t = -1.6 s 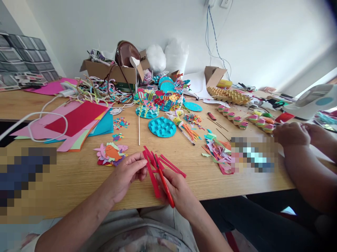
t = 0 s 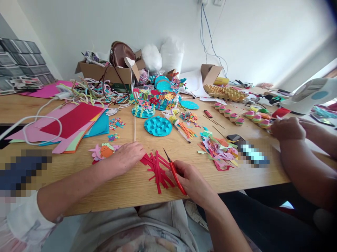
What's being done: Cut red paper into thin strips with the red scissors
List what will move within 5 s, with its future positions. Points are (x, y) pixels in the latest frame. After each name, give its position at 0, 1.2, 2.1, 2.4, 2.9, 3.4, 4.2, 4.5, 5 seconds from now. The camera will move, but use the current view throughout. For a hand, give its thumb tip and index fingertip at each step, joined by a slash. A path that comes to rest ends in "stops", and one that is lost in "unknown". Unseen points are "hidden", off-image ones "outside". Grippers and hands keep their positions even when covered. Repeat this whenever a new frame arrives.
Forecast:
red scissors: (175, 173) (161, 160) (168, 156) (165, 160) (164, 161) (169, 161) (164, 166) (165, 169) (165, 171)
wide red paper piece: (146, 160) (146, 152) (141, 154) (147, 154) (146, 159) (145, 153) (149, 170) (148, 171) (147, 174)
left hand: (140, 156)/(141, 160) (139, 149)/(141, 154) (140, 154)/(140, 150) (147, 156)/(147, 155) (148, 161)/(149, 145) (147, 158)/(148, 155) (150, 167)/(151, 174) (152, 172)/(153, 176) (152, 172)/(150, 178)
right hand: (168, 171)/(173, 179) (163, 162)/(166, 161) (158, 158)/(163, 159) (151, 166)/(158, 161) (152, 168)/(156, 163) (157, 162)/(159, 162) (151, 169)/(159, 166) (151, 171)/(159, 170) (150, 174)/(157, 171)

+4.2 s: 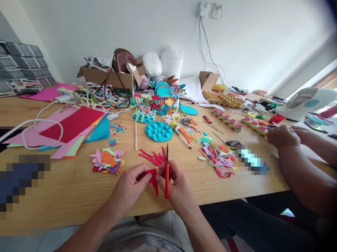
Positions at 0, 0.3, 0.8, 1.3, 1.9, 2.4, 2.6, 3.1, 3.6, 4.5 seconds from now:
red scissors: (167, 174) (167, 177) (167, 179) (165, 178) (164, 180) (163, 195) (165, 218) (159, 224) (159, 225) (165, 218)
wide red paper piece: (153, 178) (152, 179) (151, 182) (145, 173) (146, 168) (134, 193) (135, 182) (142, 184) (145, 187) (138, 185)
left hand: (153, 174)/(153, 182) (154, 180)/(156, 184) (155, 179)/(152, 186) (150, 172)/(151, 177) (147, 170)/(148, 173) (141, 192)/(137, 199) (138, 179)/(135, 187) (144, 181)/(143, 191) (148, 183)/(146, 194) (142, 185)/(145, 187)
right hand: (154, 177)/(162, 174) (153, 178)/(162, 178) (152, 182)/(160, 179) (154, 178)/(157, 179) (149, 184)/(157, 179) (152, 200)/(160, 197) (155, 212)/(164, 220) (150, 212)/(158, 228) (150, 210)/(154, 228) (155, 206)/(160, 227)

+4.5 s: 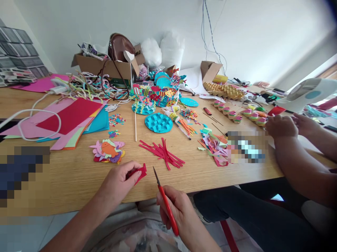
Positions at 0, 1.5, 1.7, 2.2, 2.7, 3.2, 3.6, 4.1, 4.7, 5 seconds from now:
red scissors: (166, 202) (189, 153) (201, 158) stops
wide red paper piece: (139, 173) (127, 177) stops
bunch of thin red paper strips: (163, 153) (163, 153) (163, 153) (162, 151) (166, 150) (163, 152) (164, 155) (168, 155) (165, 150) (170, 145)
left hand: (143, 173)/(146, 175) (148, 156)/(148, 161) (150, 150)/(153, 152) (145, 149)/(150, 149) (144, 148)/(148, 148) (144, 149)/(149, 149) (145, 150)/(149, 152) (145, 150)/(150, 151) (145, 150)/(149, 152) (153, 149)/(156, 149)
right hand: (156, 192)/(161, 210) (180, 154)/(182, 158) (168, 150)/(170, 152) (167, 150)/(168, 150) (175, 148)/(173, 151) (164, 157)/(170, 154) (167, 156)/(165, 155) (174, 153)/(173, 154) (172, 156)/(170, 155) (170, 147)/(170, 150)

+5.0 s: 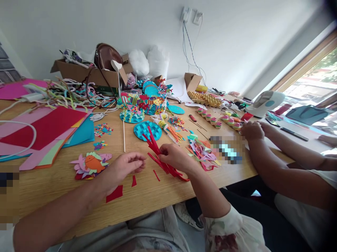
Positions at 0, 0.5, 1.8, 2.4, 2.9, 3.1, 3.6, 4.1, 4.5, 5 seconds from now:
bunch of thin red paper strips: (160, 155) (144, 150) (148, 151) (136, 156) (139, 163) (141, 164) (146, 164) (148, 162) (146, 164) (143, 164)
left hand: (143, 160)/(146, 159) (149, 150)/(150, 150) (156, 151)/(154, 147) (142, 137)/(136, 143) (144, 147)/(141, 150) (147, 148)/(144, 151) (154, 146)/(153, 150) (158, 150)/(155, 150) (152, 150)/(152, 153) (145, 142)/(144, 148)
right hand: (160, 156)/(160, 159) (147, 160)/(146, 159) (149, 143)/(147, 149) (164, 164)/(164, 164) (168, 162)/(165, 164) (166, 157)/(164, 159) (149, 159)/(148, 152) (153, 134)/(146, 138) (161, 125)/(158, 124) (148, 149)/(144, 146)

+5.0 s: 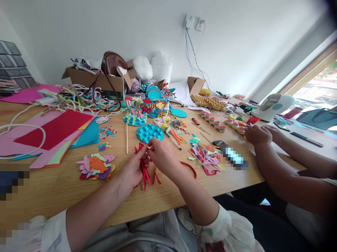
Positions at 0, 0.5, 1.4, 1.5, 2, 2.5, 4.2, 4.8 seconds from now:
bunch of thin red paper strips: (144, 166) (142, 163) (143, 164) (144, 164) (143, 160) (144, 153) (178, 137) (178, 137)
left hand: (146, 145)/(146, 151) (143, 147)/(144, 145) (144, 144)/(144, 148) (144, 144)/(144, 148) (142, 146)/(144, 147) (145, 144)/(149, 143) (115, 194)/(121, 191) (129, 183)/(134, 178)
right hand: (150, 151)/(145, 148) (162, 161)/(157, 163) (151, 156)/(151, 160) (151, 156)/(151, 160) (141, 159)/(144, 154) (146, 156)/(144, 154) (143, 182)/(138, 180) (142, 178)/(139, 181)

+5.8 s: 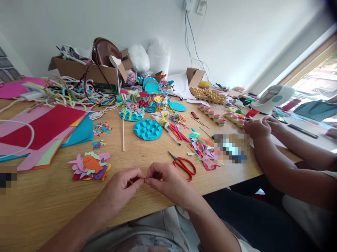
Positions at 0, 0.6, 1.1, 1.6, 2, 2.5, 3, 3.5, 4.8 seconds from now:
red scissors: (182, 165) (178, 165) (178, 166) (184, 188) (160, 198) (158, 194) (160, 196) (161, 197) (161, 172)
small red paper scrap: (145, 179) (142, 173) (143, 175) (145, 164) (150, 162) (153, 164) (153, 166) (152, 168) (150, 182)
left hand: (143, 180)/(144, 190) (143, 175)/(139, 181) (142, 173)/(140, 180) (144, 164)/(142, 170) (148, 162)/(149, 167) (152, 163)/(153, 170) (151, 165)/(152, 171) (150, 164)/(149, 172) (152, 178)/(147, 185)
right hand: (147, 181)/(148, 183) (183, 168)/(182, 168) (184, 167)/(183, 168) (173, 187)/(175, 188) (150, 193)/(158, 199) (152, 185)/(155, 195) (151, 188)/(159, 199) (151, 189)/(161, 201) (148, 184)/(154, 178)

